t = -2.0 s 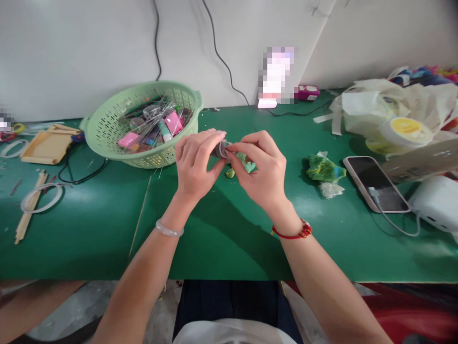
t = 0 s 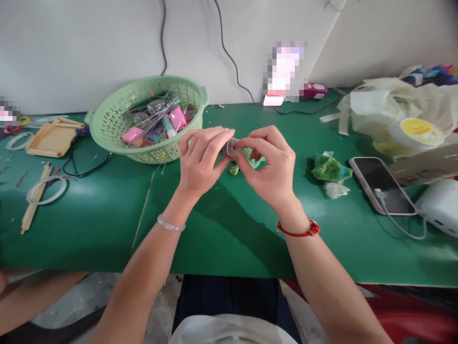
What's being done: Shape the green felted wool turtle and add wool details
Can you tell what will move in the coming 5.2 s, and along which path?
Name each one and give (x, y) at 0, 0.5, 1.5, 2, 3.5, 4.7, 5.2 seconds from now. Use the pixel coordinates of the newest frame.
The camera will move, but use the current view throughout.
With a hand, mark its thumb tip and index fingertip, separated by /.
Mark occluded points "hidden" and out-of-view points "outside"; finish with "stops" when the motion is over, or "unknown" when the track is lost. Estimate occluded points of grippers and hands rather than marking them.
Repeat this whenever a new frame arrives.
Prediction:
small clear plastic packet of dark brown material: (230, 147) (224, 144) (214, 153) (213, 145) (230, 146) (219, 147) (218, 144)
left hand: (234, 151)/(231, 131) (233, 149)/(226, 128) (218, 161)/(217, 144) (220, 154)/(217, 133) (234, 153)/(230, 133) (225, 156)/(221, 134) (227, 153)/(221, 129)
right hand: (237, 149)/(232, 149) (242, 141)/(239, 142) (268, 119)/(250, 132) (307, 128)/(260, 143) (236, 148)/(229, 151) (260, 115)/(245, 140) (246, 133)/(247, 135)

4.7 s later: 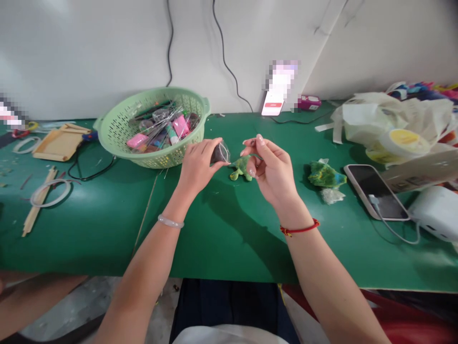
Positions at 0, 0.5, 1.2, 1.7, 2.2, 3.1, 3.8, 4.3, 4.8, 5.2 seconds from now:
small clear plastic packet of dark brown material: (220, 153) (220, 151) (210, 161) (210, 161) (210, 161) (210, 161) (210, 161) (212, 157) (208, 141) (226, 153)
left hand: (226, 162)/(222, 142) (227, 159)/(222, 137) (240, 167)/(236, 145) (234, 153)/(238, 155) (222, 148)/(221, 157) (199, 166)/(197, 171) (173, 173)/(184, 172) (215, 170)/(214, 149) (205, 139)/(211, 145) (230, 161)/(227, 148)
right hand: (259, 126)/(246, 147) (246, 141)/(247, 143) (244, 138)/(240, 156) (235, 140)/(235, 169) (236, 137)/(232, 157) (234, 144)/(233, 162) (239, 142)/(233, 151) (243, 139)/(233, 150) (252, 134)/(243, 149) (242, 142)/(240, 144)

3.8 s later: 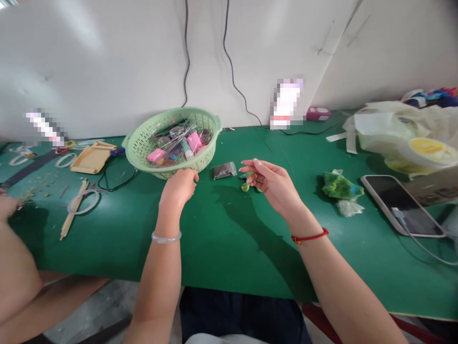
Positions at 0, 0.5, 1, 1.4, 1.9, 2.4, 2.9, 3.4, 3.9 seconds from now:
small clear plastic packet of dark brown material: (224, 171) (226, 172) (222, 157) (240, 170) (238, 175) stops
left hand: (188, 185)/(197, 183) (227, 182)/(226, 162) (218, 153)/(223, 158) (241, 174)/(239, 161) (250, 181)/(241, 167) (251, 181)/(237, 163) (247, 178)/(235, 165) (234, 176)/(230, 165) (233, 176)/(233, 167)
right hand: (250, 157)/(244, 165) (254, 153)/(244, 164) (262, 149)/(254, 162) (253, 157)/(251, 157) (246, 168)/(249, 167) (246, 169)/(245, 168) (243, 172)/(239, 170) (242, 174)/(235, 174) (241, 173)/(234, 176)

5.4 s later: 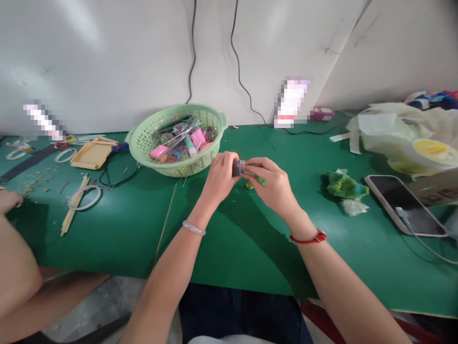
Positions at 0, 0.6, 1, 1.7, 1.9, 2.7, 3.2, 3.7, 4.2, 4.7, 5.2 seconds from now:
small clear plastic packet of dark brown material: (238, 168) (240, 169) (239, 169) (239, 168) (237, 165) (228, 170) (229, 172) (229, 172) hidden hidden hidden
left hand: (238, 172)/(238, 165) (239, 175)/(240, 166) (238, 174)/(240, 166) (239, 174)/(239, 164) (238, 173)/(236, 161) (229, 177)/(227, 160) (249, 175)/(256, 167) (257, 180)/(254, 174) (252, 164)/(250, 168) (253, 157)/(255, 167) (255, 162)/(253, 172)
right hand: (247, 172)/(239, 172) (251, 172)/(241, 176) (248, 174)/(241, 175) (250, 171)/(240, 173) (250, 169)/(244, 170) (252, 163)/(252, 164) (245, 171)/(247, 172) (249, 175)/(251, 177) (245, 167)/(255, 177) (253, 165)/(261, 176) (250, 169)/(263, 177)

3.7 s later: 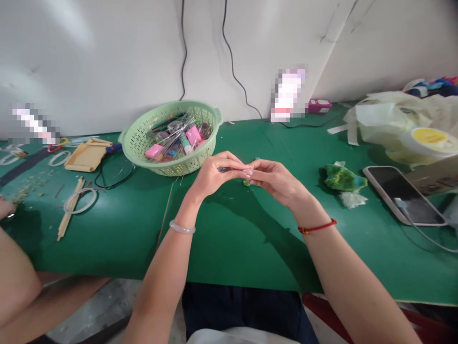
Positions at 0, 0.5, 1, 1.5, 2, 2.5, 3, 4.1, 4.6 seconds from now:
left hand: (253, 176)/(250, 170) (248, 160)/(246, 164) (248, 153)/(251, 162) (251, 158)/(250, 168) (245, 152)/(242, 163) (241, 152)/(240, 151) (235, 146)/(234, 149) (247, 153)/(242, 162) (250, 150)/(244, 164)
right hand: (244, 172)/(247, 173) (240, 163)/(252, 173) (249, 161)/(258, 172) (246, 165)/(259, 172) (249, 160)/(257, 172) (252, 158)/(256, 174) (252, 157)/(260, 176) (245, 164)/(242, 157) (250, 160)/(245, 155)

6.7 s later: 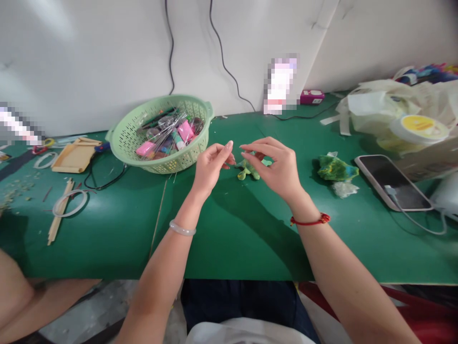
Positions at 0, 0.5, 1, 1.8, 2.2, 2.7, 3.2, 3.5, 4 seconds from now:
left hand: (236, 140)/(232, 159) (244, 146)/(236, 165) (241, 144)/(238, 157) (242, 144)/(240, 154) (243, 145)/(241, 152) (236, 144)/(235, 151) stops

